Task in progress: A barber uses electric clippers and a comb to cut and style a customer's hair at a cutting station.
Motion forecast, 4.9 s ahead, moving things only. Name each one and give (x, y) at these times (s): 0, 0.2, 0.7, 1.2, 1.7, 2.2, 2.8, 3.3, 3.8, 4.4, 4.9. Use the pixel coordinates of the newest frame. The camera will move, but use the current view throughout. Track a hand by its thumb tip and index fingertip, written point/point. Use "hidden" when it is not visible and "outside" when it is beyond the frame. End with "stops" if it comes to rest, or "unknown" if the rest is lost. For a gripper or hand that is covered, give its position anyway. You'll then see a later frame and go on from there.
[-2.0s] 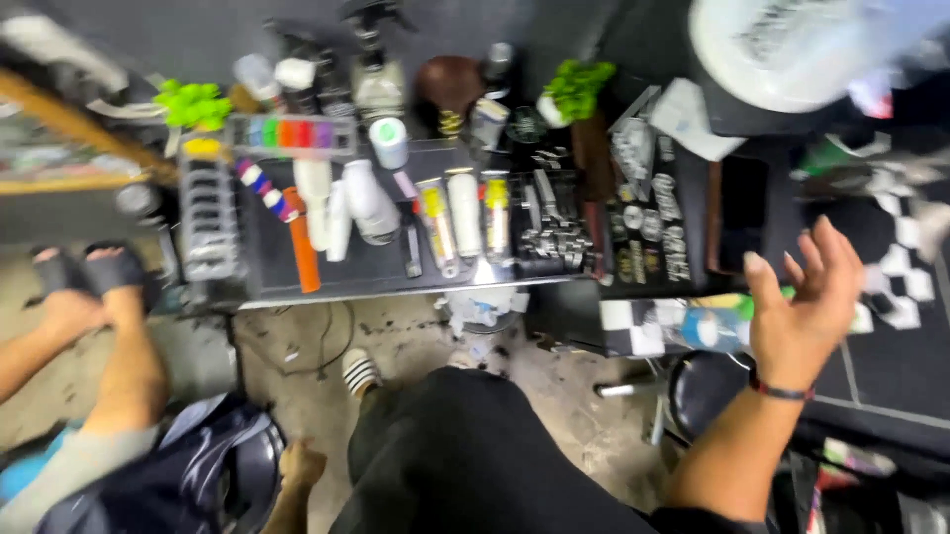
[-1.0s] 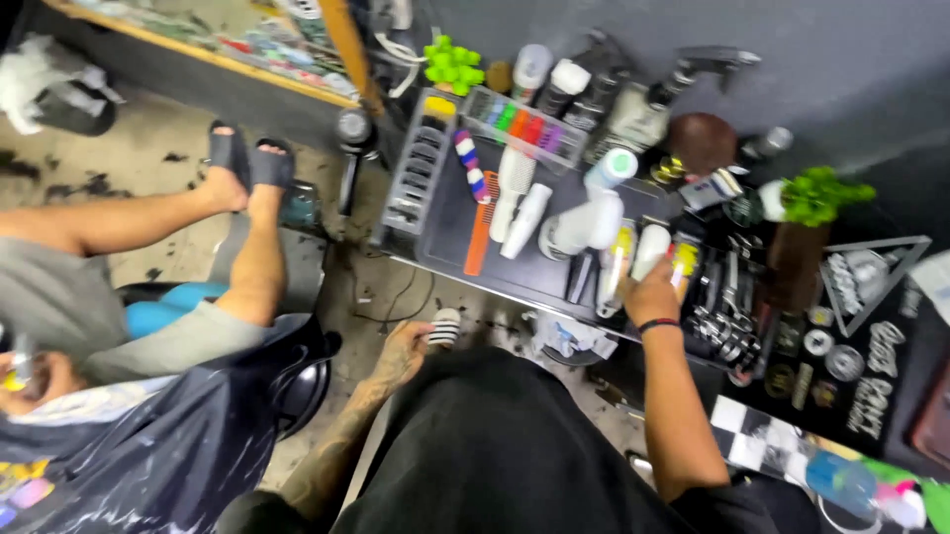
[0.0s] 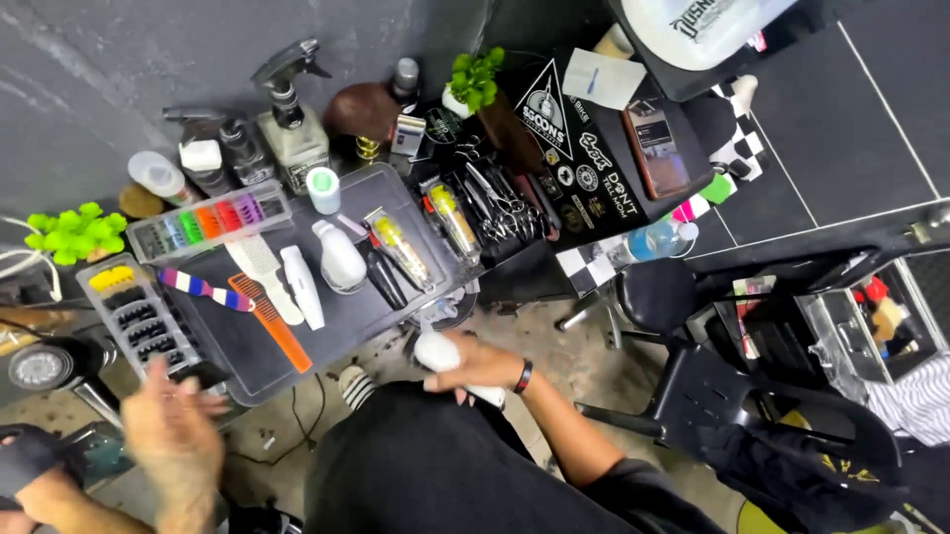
white cordless hair clipper: (453, 365) (426, 395) (512, 343) (589, 278) (524, 295) (504, 333) (479, 355) (487, 355) (482, 362) stops
black clipper guard: (202, 375) (344, 361) (457, 324) (541, 257) (503, 274) (469, 288) (440, 314) (449, 313) (444, 320) stops
left hand: (189, 383)/(172, 362) (325, 378)/(322, 365) (451, 338)/(446, 306) (537, 296)/(523, 237) (508, 274)/(521, 264) (491, 314)/(488, 304) (464, 339)/(459, 328) (475, 339)/(465, 328) (470, 345)/(459, 332) stops
right hand: (429, 382)/(424, 354) (409, 423)/(393, 385) (490, 368)/(481, 341) (570, 292)/(547, 270) (622, 273)/(596, 215) (676, 122)/(694, 84) (685, 119)/(699, 76) (671, 132)/(696, 78) (682, 124)/(697, 79) (697, 137)/(708, 83) (674, 202)/(717, 111)

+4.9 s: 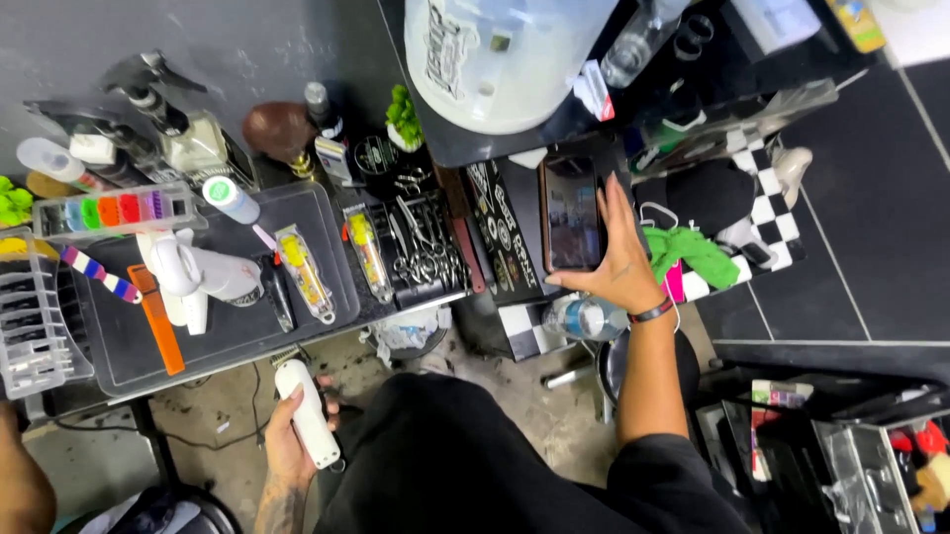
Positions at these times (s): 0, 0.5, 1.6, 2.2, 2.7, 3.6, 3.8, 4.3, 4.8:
right hand: (553, 279)/(613, 180) (596, 241)/(631, 179) (607, 229)/(630, 180) (599, 218)/(627, 180) (607, 210)/(631, 179) (587, 177)/(626, 142) (606, 168)/(630, 144) (626, 177)/(635, 156) (612, 184)/(623, 157)

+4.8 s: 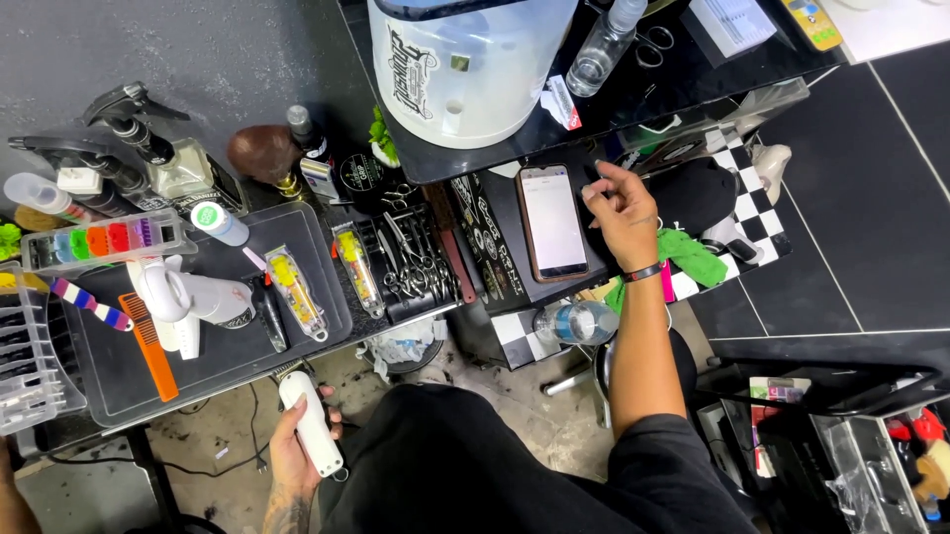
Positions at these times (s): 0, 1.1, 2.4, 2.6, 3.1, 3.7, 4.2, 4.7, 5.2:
white cordless hair clipper: (310, 423) (311, 422) (303, 425) (307, 421) (294, 444) (287, 439) (318, 460) (322, 475) (257, 505)
black clipper guard: (292, 368) (294, 367) (281, 370) (286, 369) (259, 395) (255, 405) (306, 420) (303, 441) (225, 508)
purple, white and blue striped brush: (92, 304) (92, 304) (92, 304) (92, 304) (92, 304) (92, 304) (92, 304) (91, 351) outside
left hand: (303, 399)/(312, 381) (305, 400)/(313, 381) (295, 402)/(303, 384) (300, 400)/(312, 384) (286, 422)/(297, 406) (183, 432)/(217, 422) (108, 308)/(99, 326) (127, 360)/(134, 363) outside
right hand: (589, 192)/(598, 166) (575, 217)/(587, 169) (569, 226)/(601, 198) (520, 246)/(583, 220) (535, 240)/(599, 205) (259, 455)/(269, 429) (289, 474)/(318, 442) (299, 501)/(321, 457) (240, 526)/(262, 526)

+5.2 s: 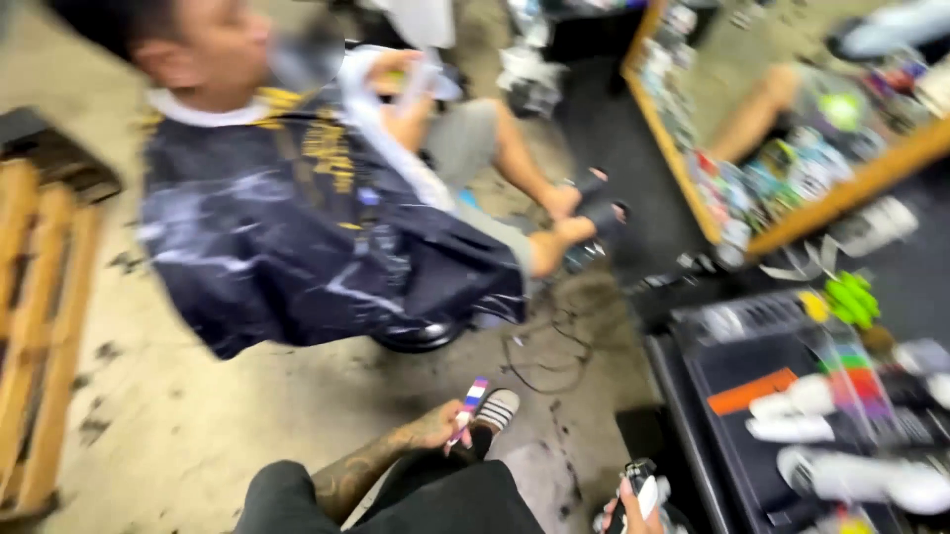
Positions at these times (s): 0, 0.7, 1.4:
white cordless hair clipper: (641, 498) (373, 364) (273, 267)
black clipper guard: (638, 469) (367, 312) (258, 215)
purple, white and blue striped brush: (468, 411) (200, 462) (144, 153)
left hand: (471, 416)/(470, 421) (195, 410)/(213, 419) (133, 154)/(144, 178)
right hand: (623, 480)/(611, 493) (363, 337)/(369, 329) (252, 248)/(265, 237)

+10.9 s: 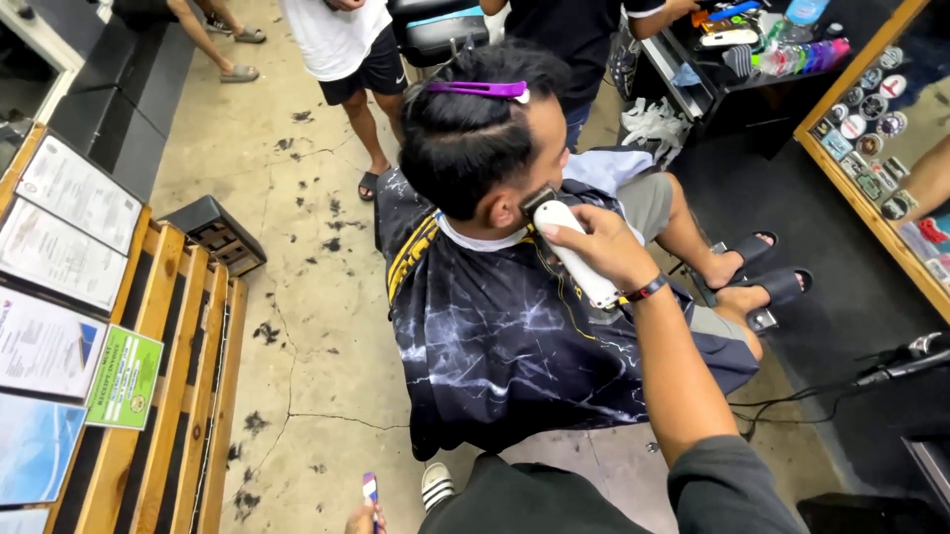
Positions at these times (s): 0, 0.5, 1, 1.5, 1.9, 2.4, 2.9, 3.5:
white cordless hair clipper: (572, 249) (570, 238) (592, 294) (668, 340) (659, 334) (619, 310) (561, 250) (556, 241)
black clipper guard: (537, 199) (532, 183) (585, 228) (671, 276) (658, 269) (608, 252) (535, 197) (527, 186)
purple, white and blue striped brush: (371, 495) (345, 389) (491, 204) (470, 289) (529, 242) (530, 271) (515, 266) (515, 265)
left hand: (370, 487)/(382, 498) (340, 394)/(359, 392) (476, 217)/(474, 221) (454, 282)/(454, 296) (519, 251)/(512, 259) (517, 273)/(504, 262) (500, 261)/(497, 249) (497, 264)/(498, 250)
right hand: (546, 229)/(550, 230) (542, 218)/(546, 214) (586, 272)/(580, 254) (668, 313)/(658, 305) (657, 309)/(646, 299) (610, 292)/(595, 269) (530, 229)/(560, 187) (530, 224)/(552, 179)

